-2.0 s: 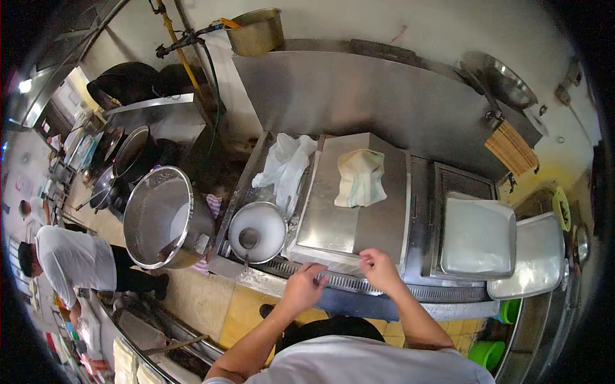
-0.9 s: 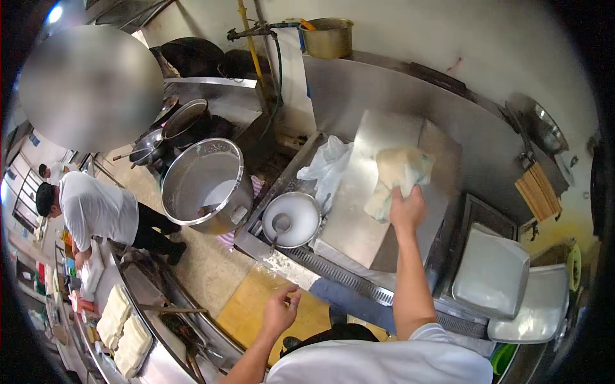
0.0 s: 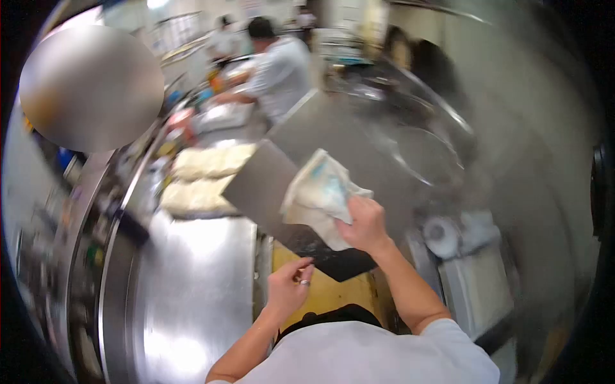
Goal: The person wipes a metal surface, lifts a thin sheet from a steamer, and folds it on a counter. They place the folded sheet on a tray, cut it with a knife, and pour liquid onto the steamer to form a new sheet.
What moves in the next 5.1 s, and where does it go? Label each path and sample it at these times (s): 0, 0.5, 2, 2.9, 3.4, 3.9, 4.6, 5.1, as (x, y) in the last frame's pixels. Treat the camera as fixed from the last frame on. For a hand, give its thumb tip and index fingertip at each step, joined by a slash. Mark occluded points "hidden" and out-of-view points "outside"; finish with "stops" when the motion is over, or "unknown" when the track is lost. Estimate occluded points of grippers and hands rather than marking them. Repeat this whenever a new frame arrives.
stainless steel steamer lid: (322, 187) (226, 244) (214, 264) stops
cream towel with blue stripes: (322, 195) (212, 250) (199, 254) stops
left hand: (311, 268)/(310, 261) (239, 300)/(235, 296) (248, 280)/(243, 273) (393, 330)/(393, 321) (456, 355)/(457, 349) (457, 346)/(458, 339) (433, 344)/(432, 336) (436, 343)/(435, 335)
right hand: (337, 218)/(348, 211) (225, 249)/(227, 241) (267, 266)/(269, 262) (405, 335)/(406, 331) (458, 360)/(458, 358) (459, 350)/(459, 347) (442, 346)/(442, 343) (441, 348)/(442, 345)

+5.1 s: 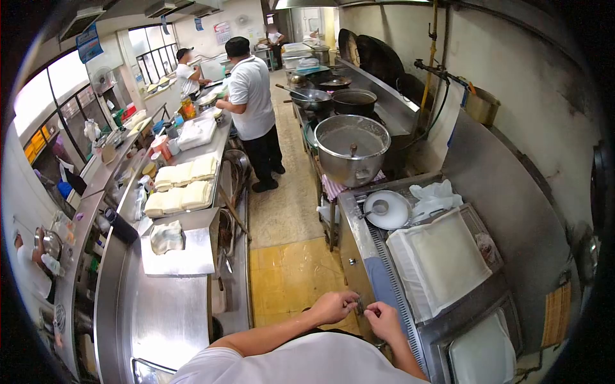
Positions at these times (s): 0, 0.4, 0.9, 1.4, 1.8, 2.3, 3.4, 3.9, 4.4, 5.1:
white steaming cloth: (439, 262) (439, 262) (439, 262) (439, 262) (439, 262) (439, 262) (449, 252) (432, 257) (284, 258) (127, 305)
thin rice noodle sheet: (446, 259) (446, 259) (446, 259) (446, 259) (446, 259) (446, 259) (456, 245) (439, 253) (272, 269) (109, 309)
left hand: (356, 305)/(357, 296) (351, 302)/(351, 296) (355, 301)/(355, 295) (402, 315)/(405, 308) (433, 280)/(435, 275) (448, 205)/(447, 205) (451, 192)/(453, 191) (367, 185)/(367, 184) (157, 238)/(157, 237) (67, 328)/(68, 328)
right hand: (367, 312)/(370, 310) (361, 310)/(364, 307) (363, 308)/(366, 306) (406, 324)/(407, 322) (450, 315)/(450, 316) (492, 277)/(493, 278) (501, 274)/(503, 273) (505, 268)/(509, 264) (395, 203)/(388, 190) (91, 225)/(92, 224)

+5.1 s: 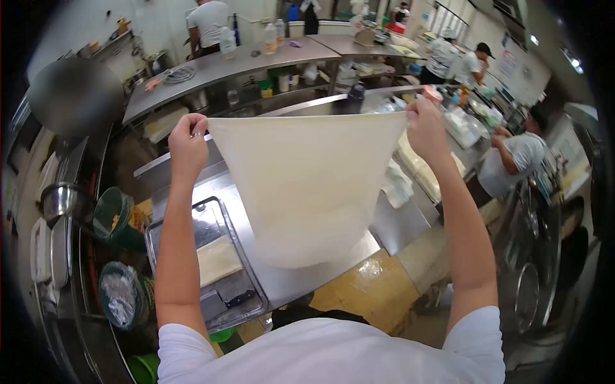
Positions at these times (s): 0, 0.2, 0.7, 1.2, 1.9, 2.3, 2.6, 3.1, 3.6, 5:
white steaming cloth: (306, 187) (282, 159) (296, 186) (299, 213) (286, 212) (290, 206) (291, 211) (298, 220) (300, 220) (290, 218)
thin rice noodle sheet: (306, 187) (281, 160) (303, 185) (305, 212) (292, 210) stops
left hand: (201, 122)/(203, 122) (183, 115)/(184, 115) (229, 240)/(229, 239) (294, 257)/(288, 252) (277, 189)/(264, 179) (242, 196)/(230, 186) (233, 186)/(228, 183) (245, 232)/(243, 223) (268, 235)/(264, 217) (255, 192)/(236, 178)
right hand: (410, 111)/(409, 111) (370, 89)/(367, 88) (380, 181)/(379, 179) (362, 235)/(360, 226) (280, 184)/(288, 172) (309, 164)/(314, 152) (308, 158)/(307, 154) (339, 195)/(336, 193) (312, 178)/(312, 157) (289, 184)/(297, 171)

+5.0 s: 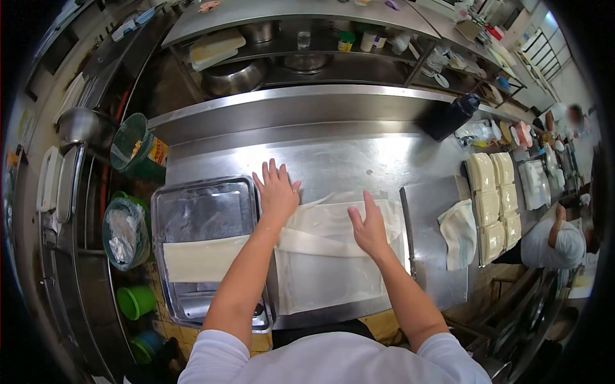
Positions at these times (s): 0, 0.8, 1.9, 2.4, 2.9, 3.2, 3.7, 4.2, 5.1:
white steaming cloth: (334, 254) (337, 256) (340, 257) (339, 257) (344, 279) (356, 290) (365, 297) stops
left hand: (301, 188)/(280, 164) (288, 197)/(272, 169) (288, 225)/(281, 206) (288, 246)/(289, 244) (300, 335)/(299, 329) (362, 345)/(365, 338) (373, 380)/(380, 376) outside outside
right hand: (350, 210)/(366, 191) (370, 250)/(379, 237) (367, 265)/(378, 250) (375, 249)/(378, 234) (390, 325)/(390, 313) (394, 343)/(403, 330) (384, 378)/(398, 370) outside outside

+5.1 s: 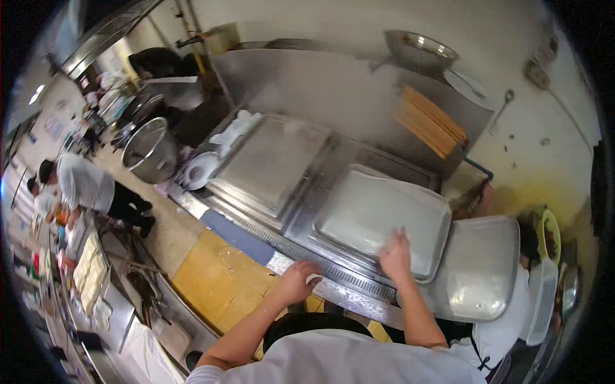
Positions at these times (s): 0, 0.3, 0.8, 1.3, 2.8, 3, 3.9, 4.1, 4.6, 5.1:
wet white steaming cloth: (384, 219) (384, 219) (387, 223) (384, 231) (313, 150) (244, 143) (164, 138) (179, 150) (249, 202) (265, 187)
left hand: (317, 278)/(319, 274) (343, 229)/(349, 221) (346, 215)/(342, 215) (365, 195)/(365, 193) (189, 106)/(193, 111) (152, 104)/(156, 105) (123, 104)/(126, 105) (141, 113)/(144, 115) (218, 160)/(218, 159) (237, 131)/(238, 132)
right hand: (384, 247)/(392, 233) (417, 253)/(422, 242) (424, 240)/(424, 240) (420, 216)/(423, 218) (472, 110)/(468, 113) (399, 81)/(397, 87) (168, 102)/(179, 105) (201, 139)/(207, 141) (295, 199)/(301, 200) (322, 171)/(330, 176)

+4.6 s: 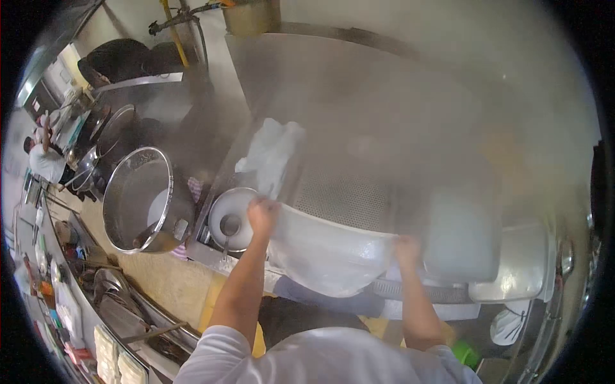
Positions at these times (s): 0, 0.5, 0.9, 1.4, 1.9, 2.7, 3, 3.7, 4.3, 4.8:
wet white steaming cloth: (329, 252) (335, 223) (339, 207) (337, 201) (326, 194) (330, 189) (336, 194) (338, 209) (335, 207) (326, 212)
left hand: (275, 207)/(273, 205) (292, 159)/(291, 159) (299, 142)/(298, 142) (304, 136)/(302, 128) (296, 142)/(299, 134) (297, 156)/(302, 145) (286, 236)/(290, 228) (304, 247)/(305, 233) (277, 285)/(278, 273) (245, 299)/(244, 287)
right hand: (394, 241)/(397, 240) (403, 200)/(409, 203) (407, 179)/(411, 182) (400, 171)/(406, 163) (342, 168)/(353, 160) (283, 232)/(283, 226) (328, 246)/(327, 243) (395, 177)/(399, 169) (381, 253)/(401, 235) (292, 226)/(295, 232)

